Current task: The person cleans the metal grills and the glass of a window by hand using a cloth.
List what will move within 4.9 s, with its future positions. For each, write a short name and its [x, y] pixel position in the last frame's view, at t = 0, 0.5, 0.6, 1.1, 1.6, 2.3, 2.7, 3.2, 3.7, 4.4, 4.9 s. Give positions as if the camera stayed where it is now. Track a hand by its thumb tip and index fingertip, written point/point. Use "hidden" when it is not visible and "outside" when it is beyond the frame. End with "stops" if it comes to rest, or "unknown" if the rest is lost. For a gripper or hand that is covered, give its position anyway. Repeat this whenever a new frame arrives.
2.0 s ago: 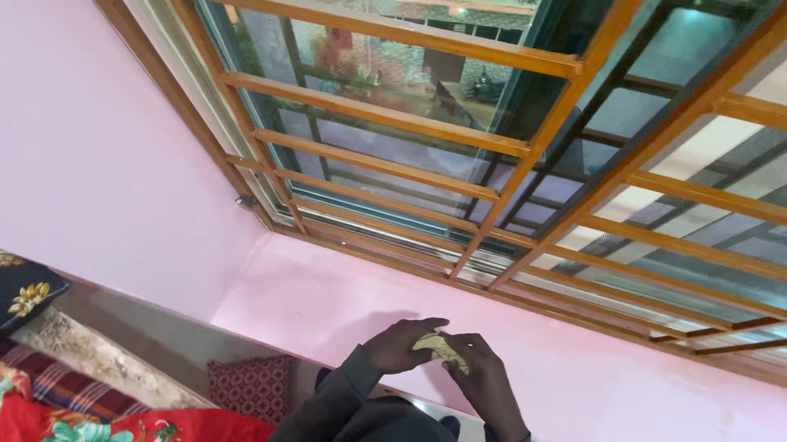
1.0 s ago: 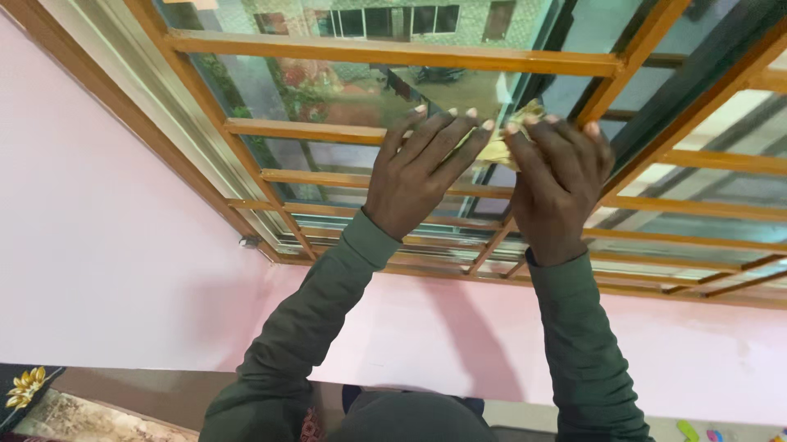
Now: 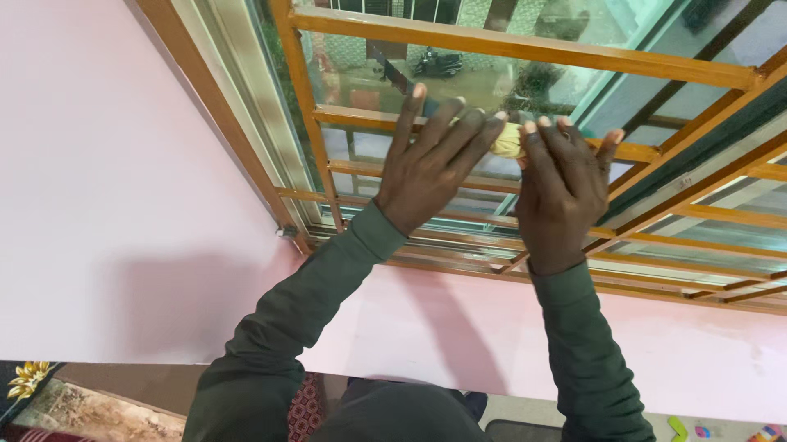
pale yellow cloth: [505, 139] [355, 118] [396, 131] [559, 138] [357, 108] [598, 154] [457, 127] [507, 173] [514, 189] [430, 205] [501, 221]
left hand: [469, 145]/[499, 116] [339, 122]/[363, 104] [372, 134]/[397, 107] [523, 143]/[554, 118] [333, 120]/[343, 100] [555, 165]/[597, 139] [417, 134]/[440, 120] [466, 181]/[489, 170] [476, 190]/[507, 175] [390, 218]/[410, 199] [473, 230]/[492, 210]
right hand: [524, 147]/[525, 127] [409, 135]/[392, 108] [437, 147]/[419, 122] [587, 145]/[572, 125] [380, 129]/[363, 105] [621, 164]/[613, 147] [493, 149]/[477, 124] [549, 185]/[531, 166] [548, 200]/[534, 180] [467, 219]/[444, 202] [531, 227]/[518, 210]

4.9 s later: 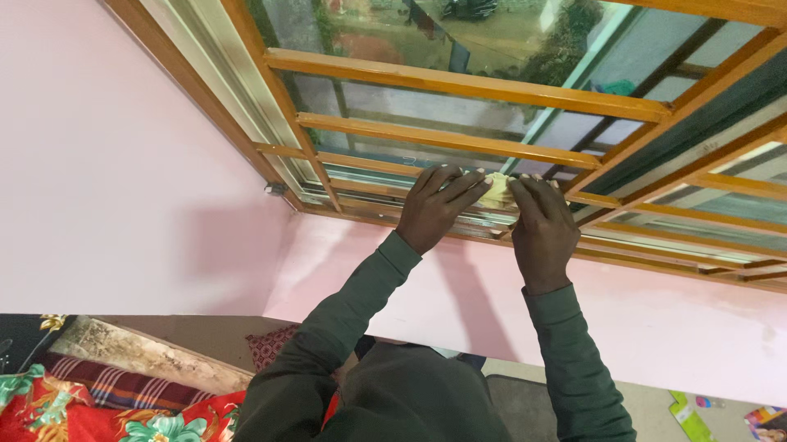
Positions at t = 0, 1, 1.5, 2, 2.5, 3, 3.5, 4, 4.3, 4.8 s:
pale yellow cloth: [496, 192] [466, 225] [482, 225] [336, 197] [496, 235] [702, 113] [618, 174] [582, 198] [602, 207] [545, 254]
left hand: [466, 200]/[486, 179] [438, 231]/[451, 222] [454, 227]/[469, 215] [324, 207]/[338, 194] [483, 251]/[479, 223] [672, 157]/[708, 124] [599, 194]/[608, 172] [561, 224]/[571, 208] [577, 231]/[594, 207] [535, 258]/[532, 230]
right hand: [528, 199]/[513, 180] [499, 233]/[483, 220] [507, 233]/[498, 221] [374, 208]/[356, 192] [514, 241]/[520, 221] [703, 144]/[741, 108] [626, 193]/[645, 174] [584, 214]/[590, 209] [601, 230]/[615, 219] [559, 267]/[569, 253]

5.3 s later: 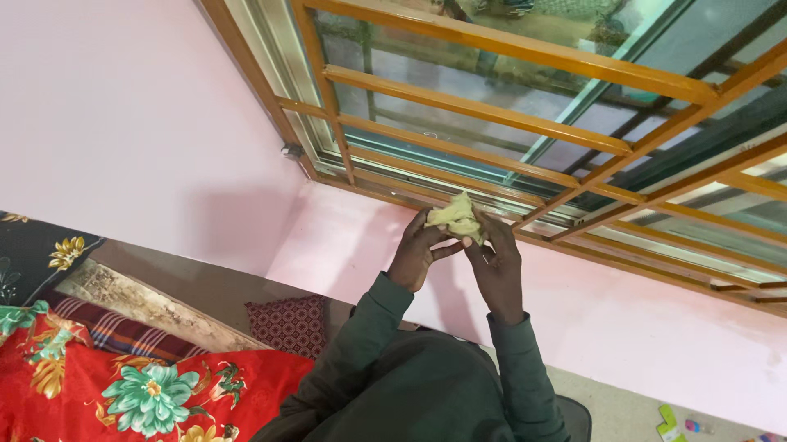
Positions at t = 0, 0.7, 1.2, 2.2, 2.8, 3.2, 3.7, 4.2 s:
pale yellow cloth: [456, 217] [443, 228] [501, 180] [504, 164] [346, 109] [373, 167] [635, 192] [773, 122]
left hand: [438, 225]/[447, 210] [437, 242]/[442, 205] [476, 198]/[484, 174] [470, 162]/[500, 144] [330, 116]/[351, 107] [364, 182]/[361, 162] [610, 195]/[628, 164] [708, 131]/[760, 99]
right hand: [467, 242]/[476, 215] [474, 219]/[470, 210] [538, 204]/[537, 178] [507, 173]/[520, 160] [371, 126]/[365, 96] [382, 174]/[383, 148] [635, 219]/[670, 183] [737, 156]/[779, 129]

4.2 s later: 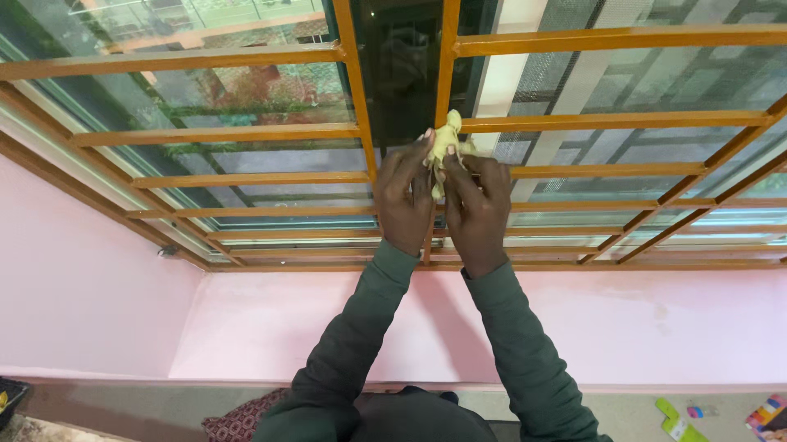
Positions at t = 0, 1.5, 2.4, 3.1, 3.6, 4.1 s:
pale yellow cloth: [446, 146] [371, 137] [381, 199] [362, 284] [419, 344] [531, 334]
left hand: [419, 163]/[427, 136] [358, 159]/[354, 138] [372, 218]/[371, 202] [362, 303]/[342, 258] [430, 356]/[434, 341] [532, 347]/[527, 320]
right hand: [445, 174]/[447, 150] [389, 171]/[382, 148] [396, 220]/[388, 207] [379, 303]/[368, 284] [433, 372]/[432, 338] [548, 337]/[550, 320]

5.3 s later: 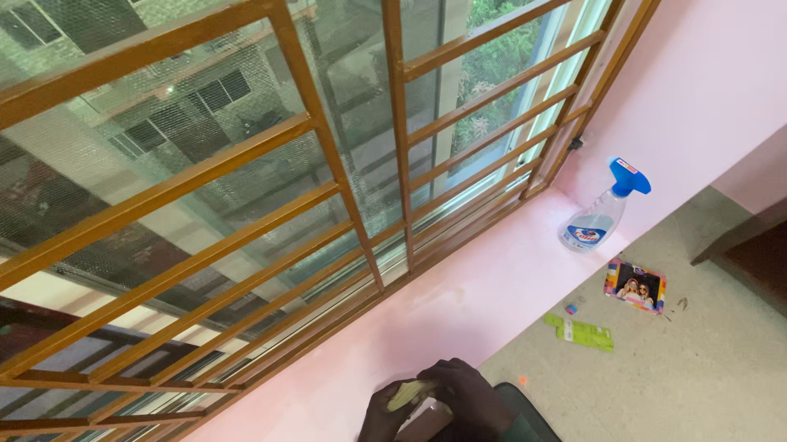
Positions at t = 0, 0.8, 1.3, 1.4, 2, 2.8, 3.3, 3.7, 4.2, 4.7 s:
pale yellow cloth: [408, 393] [578, 178] [510, 280] [511, 278] [524, 282] [612, 99] [545, 117] [436, 185] [562, 147] [544, 151]
clear spray bottle with blue trigger: [601, 214] [601, 214] [601, 214] [612, 227] [625, 195] [663, 175] stops
left hand: [418, 399]/[417, 384] [592, 200]/[565, 158] [516, 280]/[503, 272] [516, 276]/[503, 268] [528, 281]/[514, 273] [572, 138]/[600, 100] [511, 142]/[523, 113] [425, 199]/[432, 179] [541, 174]/[552, 149] [520, 178]/[528, 150]
right hand: [435, 393]/[422, 375] [595, 177]/[587, 156] [633, 227]/[669, 197] [622, 226]/[655, 196] [615, 210]/[645, 186] [625, 110]/[625, 83] [559, 121]/[555, 98] [463, 171]/[445, 158] [586, 147]/[573, 126] [542, 172]/[541, 135]

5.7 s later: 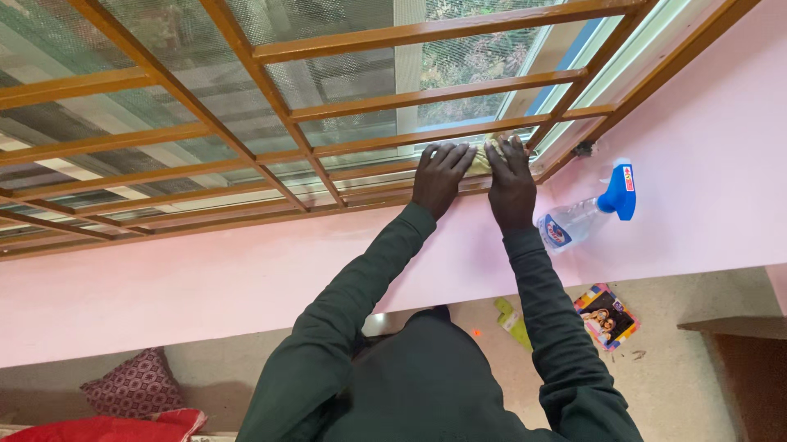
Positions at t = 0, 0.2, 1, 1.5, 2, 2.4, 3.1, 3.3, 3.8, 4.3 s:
pale yellow cloth: [484, 157] [462, 161] [392, 229] [459, 211] [523, 62] [405, 85] [559, 7] [524, 15] [321, 33] outside
left hand: [458, 166]/[472, 146] [437, 169]/[450, 149] [379, 235]/[385, 213] [451, 204]/[452, 188] [497, 87]/[522, 45] [368, 104]/[386, 75] [514, 27]/outside [480, 43]/outside [298, 59]/[304, 32] outside
right hand: [496, 165]/[487, 144] [477, 165]/[467, 145] [399, 226]/[393, 198] [471, 228]/[464, 197] [541, 81]/[533, 48] [426, 92]/[408, 69] [573, 27]/outside [542, 32]/outside [361, 51]/[335, 19] outside

